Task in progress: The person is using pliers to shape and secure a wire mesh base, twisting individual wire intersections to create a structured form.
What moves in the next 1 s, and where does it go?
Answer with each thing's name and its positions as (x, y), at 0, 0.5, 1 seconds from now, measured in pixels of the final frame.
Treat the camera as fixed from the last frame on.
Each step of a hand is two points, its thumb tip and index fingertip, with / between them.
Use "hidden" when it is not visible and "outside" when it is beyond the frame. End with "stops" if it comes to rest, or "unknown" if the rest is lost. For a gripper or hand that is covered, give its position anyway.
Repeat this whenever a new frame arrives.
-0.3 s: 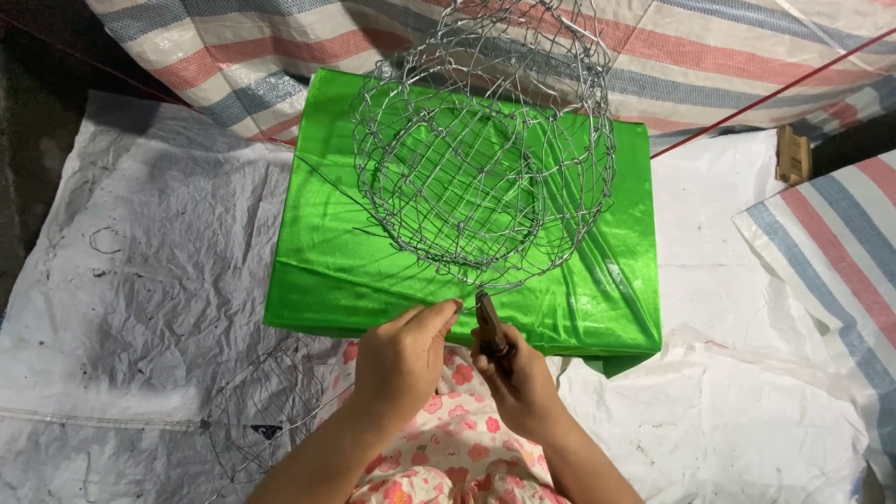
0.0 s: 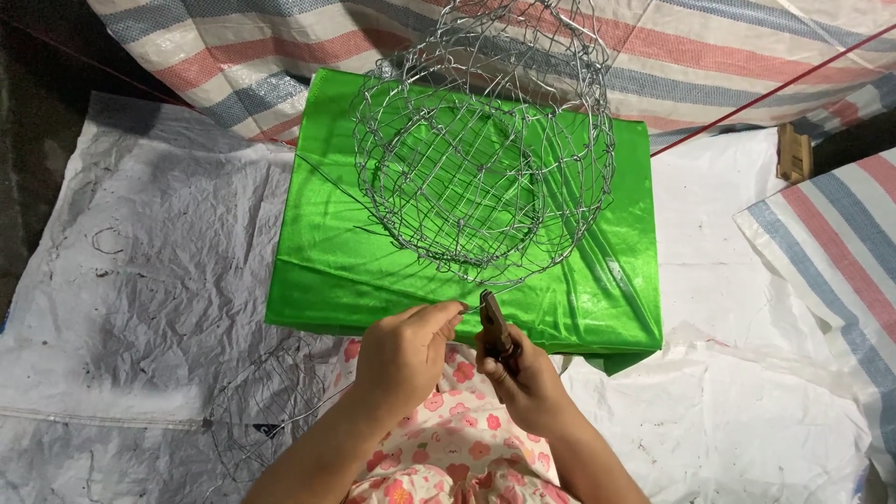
left hand: (447, 324)/(456, 304) (459, 318)/(463, 313) (463, 316)/(476, 324)

